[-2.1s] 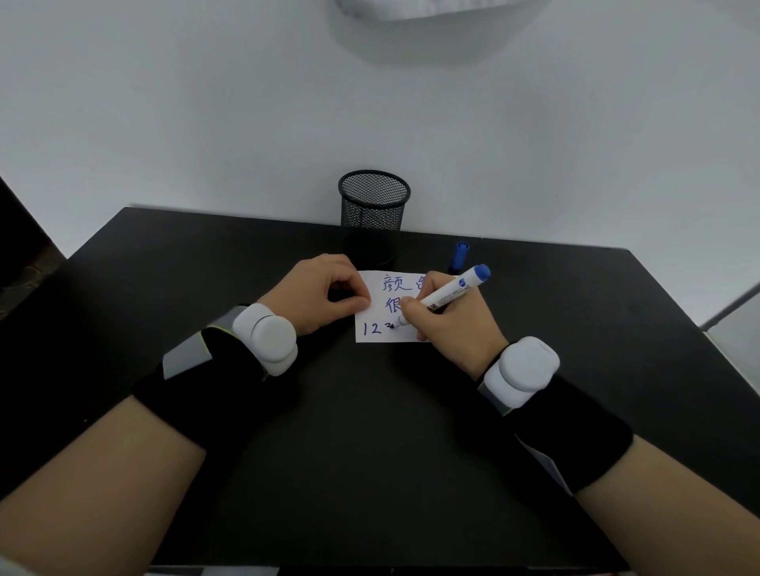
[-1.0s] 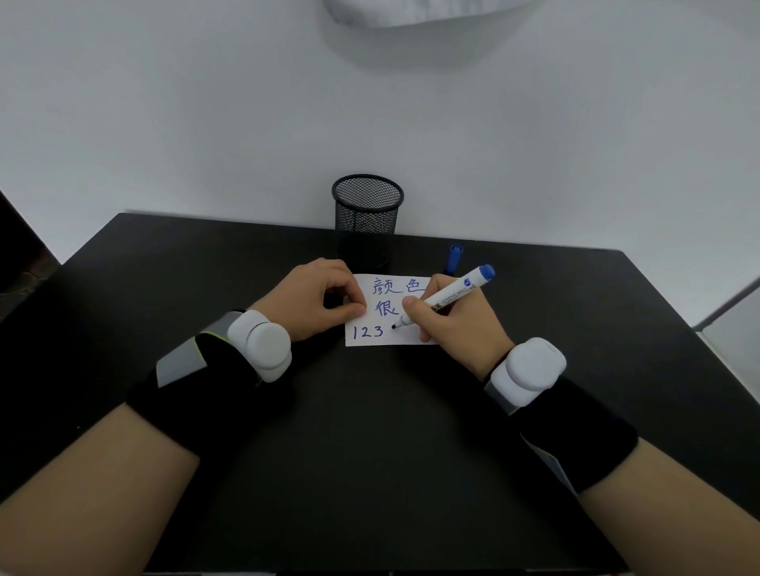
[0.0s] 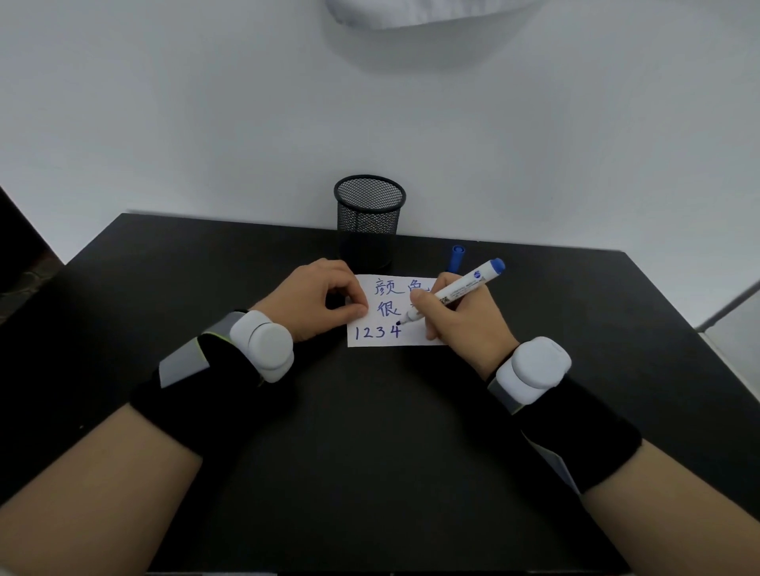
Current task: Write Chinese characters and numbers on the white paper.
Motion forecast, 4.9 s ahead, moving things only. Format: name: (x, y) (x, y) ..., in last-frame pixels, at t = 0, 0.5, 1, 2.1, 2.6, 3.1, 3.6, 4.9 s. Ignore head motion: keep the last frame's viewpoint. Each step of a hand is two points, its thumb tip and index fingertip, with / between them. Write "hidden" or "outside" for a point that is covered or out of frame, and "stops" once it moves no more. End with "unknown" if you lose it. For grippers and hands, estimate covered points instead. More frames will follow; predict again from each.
white paper card: (398, 311) (388, 309) (387, 309) (381, 306) (378, 307) stops

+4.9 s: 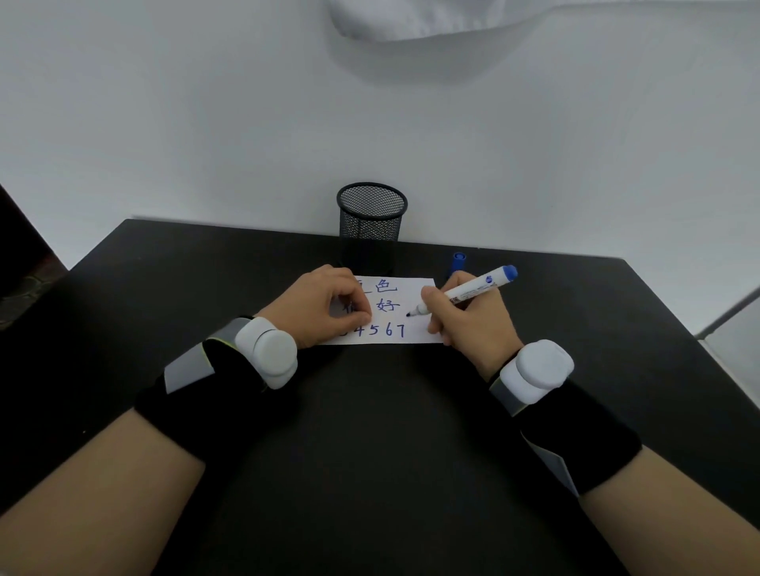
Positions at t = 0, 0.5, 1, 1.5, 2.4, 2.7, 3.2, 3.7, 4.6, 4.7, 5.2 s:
white marker with blue end: (463, 292) (456, 291) (455, 303) (453, 305) (467, 295) (461, 300) (468, 300) (466, 302) (480, 300) stops
right hand: (425, 289)/(435, 306) (421, 288)/(430, 302) (415, 301)/(429, 315) (414, 308)/(426, 318) (430, 300)/(440, 312) (419, 296)/(426, 298) (429, 299)/(446, 315) (428, 303)/(444, 319) (442, 309)/(454, 319) (443, 305)/(454, 316) (441, 297)/(454, 316)

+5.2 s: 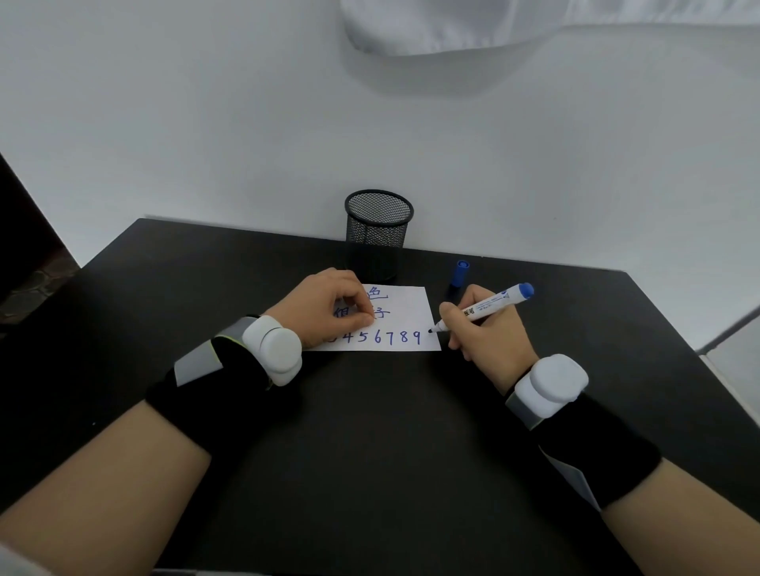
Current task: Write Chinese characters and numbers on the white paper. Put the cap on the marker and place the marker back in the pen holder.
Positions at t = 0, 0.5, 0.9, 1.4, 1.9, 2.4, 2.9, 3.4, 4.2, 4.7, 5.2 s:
white marker with blue end: (483, 309) (465, 283) (454, 285) (453, 287) (457, 285) (458, 283) (462, 280) (452, 292) (385, 274) (376, 279) (373, 279)
blue marker cap: (460, 274) (460, 274) (460, 274) (460, 274) (460, 274) (460, 274) hidden hidden hidden (476, 273) (466, 257)
white paper card: (370, 317) (370, 318) (371, 318) (370, 318) (370, 317) (371, 317) (371, 318) (385, 328) stops
left hand: (372, 321)/(372, 317) (373, 321)/(373, 317) (372, 321)/(374, 317) (373, 321)/(373, 316) (372, 321)/(372, 316) (373, 321)/(373, 316) (373, 322)/(375, 318) (388, 333)/(390, 328) (385, 285)/(391, 268) (379, 287)/(385, 270) (375, 287)/(379, 273)
right hand: (443, 303)/(455, 323) (431, 276)/(441, 295) (419, 279)/(430, 296) (417, 285)/(431, 301) (423, 282)/(435, 298) (426, 282)/(437, 297) (429, 274)/(439, 293) (438, 290)/(437, 270) (438, 263)/(438, 243) (456, 274)/(457, 256) (464, 260)/(461, 245)

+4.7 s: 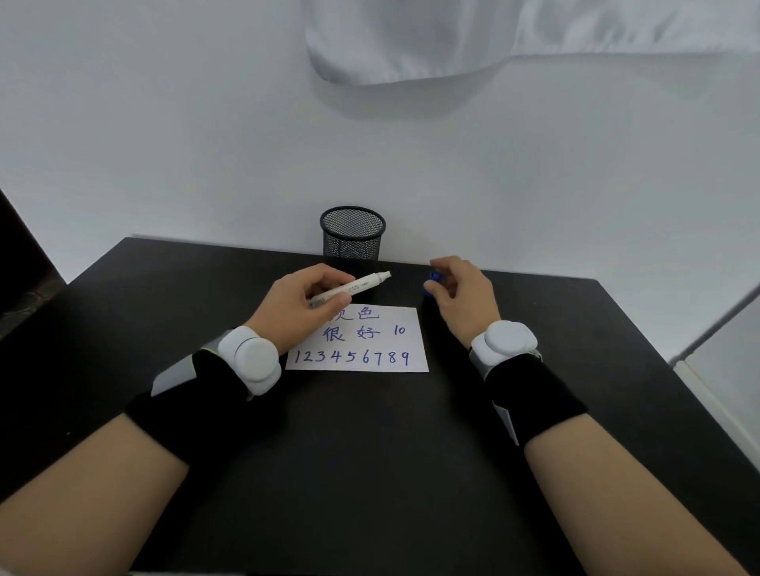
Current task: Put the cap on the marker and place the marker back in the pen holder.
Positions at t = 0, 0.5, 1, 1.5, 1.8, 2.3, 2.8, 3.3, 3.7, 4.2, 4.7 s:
white marker with blue end: (348, 290) (346, 290) (350, 291) (349, 295) (346, 294) (346, 295) (357, 294) (373, 291) (377, 165) (361, 225) (360, 236)
blue marker cap: (435, 281) (421, 265) (399, 276) (396, 283) (393, 282) (389, 285) (396, 277) (405, 259) (405, 123) (372, 192) (374, 197)
left hand: (351, 298)/(357, 281) (347, 297)/(352, 285) (350, 300)/(354, 286) (350, 301)/(352, 290) (348, 299)/(352, 288) (348, 300)/(352, 290) (356, 300)/(361, 289) (287, 280)/(286, 275) (279, 292)/(272, 288) stops
right hand: (429, 285)/(430, 267) (433, 270)/(430, 256) (411, 281)/(408, 265) (409, 282)/(404, 272) (407, 280)/(403, 273) (402, 282)/(399, 276) (409, 268)/(406, 270) (406, 253)/(406, 252) (410, 111)/(420, 108) (367, 181)/(379, 178) (372, 198)/(381, 192)

